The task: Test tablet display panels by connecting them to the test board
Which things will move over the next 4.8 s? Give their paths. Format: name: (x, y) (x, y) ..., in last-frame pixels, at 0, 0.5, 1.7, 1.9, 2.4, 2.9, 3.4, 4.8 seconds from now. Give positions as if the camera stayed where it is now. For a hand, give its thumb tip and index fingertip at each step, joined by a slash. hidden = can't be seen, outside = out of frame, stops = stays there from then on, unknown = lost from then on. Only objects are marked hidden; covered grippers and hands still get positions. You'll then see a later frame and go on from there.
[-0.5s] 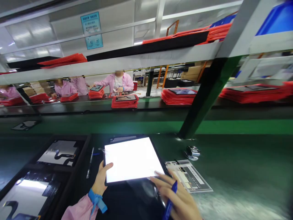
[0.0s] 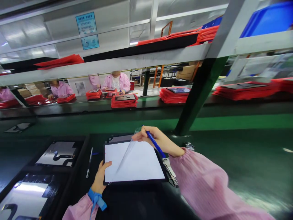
blue marker pen: (156, 144) (166, 155) (177, 166) (182, 162) (121, 189) (172, 177) (174, 179) (177, 168)
left hand: (111, 162)/(108, 159) (110, 160)/(107, 158) (107, 155)/(117, 156) (106, 155)/(116, 155) (105, 157)/(115, 154) (104, 156)/(113, 154) stops
right hand: (138, 138)/(149, 139) (146, 146)/(162, 149) (166, 148)/(167, 150) (168, 147)/(167, 143) (126, 177)/(111, 174) (161, 160)/(160, 150) (160, 164)/(158, 154) (176, 161)/(171, 156)

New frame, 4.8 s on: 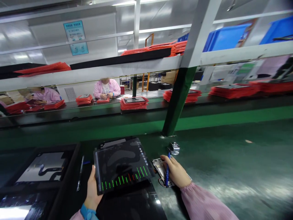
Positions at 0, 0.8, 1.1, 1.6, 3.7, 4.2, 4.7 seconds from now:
blue marker pen: (168, 170) (176, 207) (174, 207) (178, 199) hidden hidden (139, 132)
tablet display panel: (123, 165) (133, 207) (135, 210) (136, 210) hidden hidden (116, 124)
tablet display panel: (130, 204) hidden hidden hidden hidden (123, 191) (124, 184)
left hand: (97, 166)/(105, 160) outside/(103, 216) (105, 218)/(110, 209) (111, 209)/(116, 196) unknown
right hand: (166, 162)/(161, 158) (167, 213)/(164, 216) (165, 199)/(164, 205) (159, 186)/(159, 199) unknown

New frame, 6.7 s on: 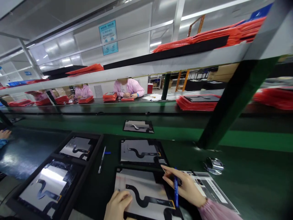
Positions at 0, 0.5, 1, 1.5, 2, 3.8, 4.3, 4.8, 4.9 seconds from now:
blue marker pen: (176, 189) (176, 187) (176, 184) (181, 191) (179, 196) (211, 191) (204, 185) (196, 180) (187, 182)
tablet display panel: (146, 194) (143, 193) (139, 192) (145, 197) (145, 197) (139, 199) (136, 172) (140, 166) (141, 167)
test board with orange flex cable: (191, 180) (191, 180) (191, 180) (191, 180) (191, 180) (195, 188) (190, 185) (185, 181) (186, 181)

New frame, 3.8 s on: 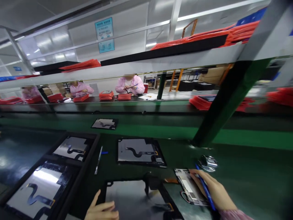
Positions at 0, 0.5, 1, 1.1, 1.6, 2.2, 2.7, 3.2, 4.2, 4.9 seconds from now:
blue marker pen: (206, 188) (199, 183) (192, 178) (184, 181) (169, 181) (169, 181) (170, 181) (168, 180) (192, 182) (192, 181)
tablet display panel: (136, 200) (134, 173) (138, 166) (138, 167) (137, 164) (137, 164) (137, 164) (136, 163) (148, 168) (147, 169)
test board with orange flex cable: (190, 186) (186, 183) (180, 180) (180, 180) stops
left hand: outside (117, 169)/(116, 171) (112, 158)/(114, 155) (112, 158)/(113, 155) (118, 158)/(116, 153) (121, 161)/(118, 155) (121, 161)/(118, 156) (118, 159)/(114, 150) (118, 181)/(118, 179) (122, 176)/(124, 162)

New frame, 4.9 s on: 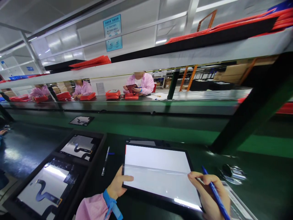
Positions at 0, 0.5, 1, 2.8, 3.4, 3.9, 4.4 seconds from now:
blue marker pen: (216, 194) (207, 188) (204, 189) (208, 184) (145, 189) (208, 200) (226, 199)
tablet display panel: (160, 174) (152, 168) (151, 168) (157, 176) (154, 171) (149, 164) (146, 164)
left hand: (132, 180)/(133, 164) (129, 175)/(126, 164) (128, 175)/(126, 162) (122, 157)/(131, 159) (118, 157)/(132, 156) (116, 156)/(128, 154) (117, 156)/(128, 155)
right hand: (190, 176)/(205, 184) (187, 183)/(198, 187) (169, 176)/(188, 184) (189, 163)/(196, 168) (147, 174)/(135, 166) (185, 179)/(186, 174) (206, 181)/(207, 178)

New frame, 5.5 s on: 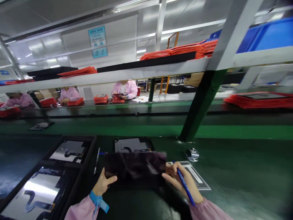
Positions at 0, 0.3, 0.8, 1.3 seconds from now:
blue marker pen: (185, 185) (193, 209) (193, 198) (186, 191)
tablet display panel: (136, 166) (144, 201) (144, 193) (144, 194)
left hand: (115, 175)/(112, 167) (118, 196)/(119, 194) (116, 186)/(129, 183) (148, 175)/(146, 180)
right hand: (166, 171)/(177, 174) (176, 195)/(187, 207) (179, 176)/(168, 181) (161, 177)/(171, 191)

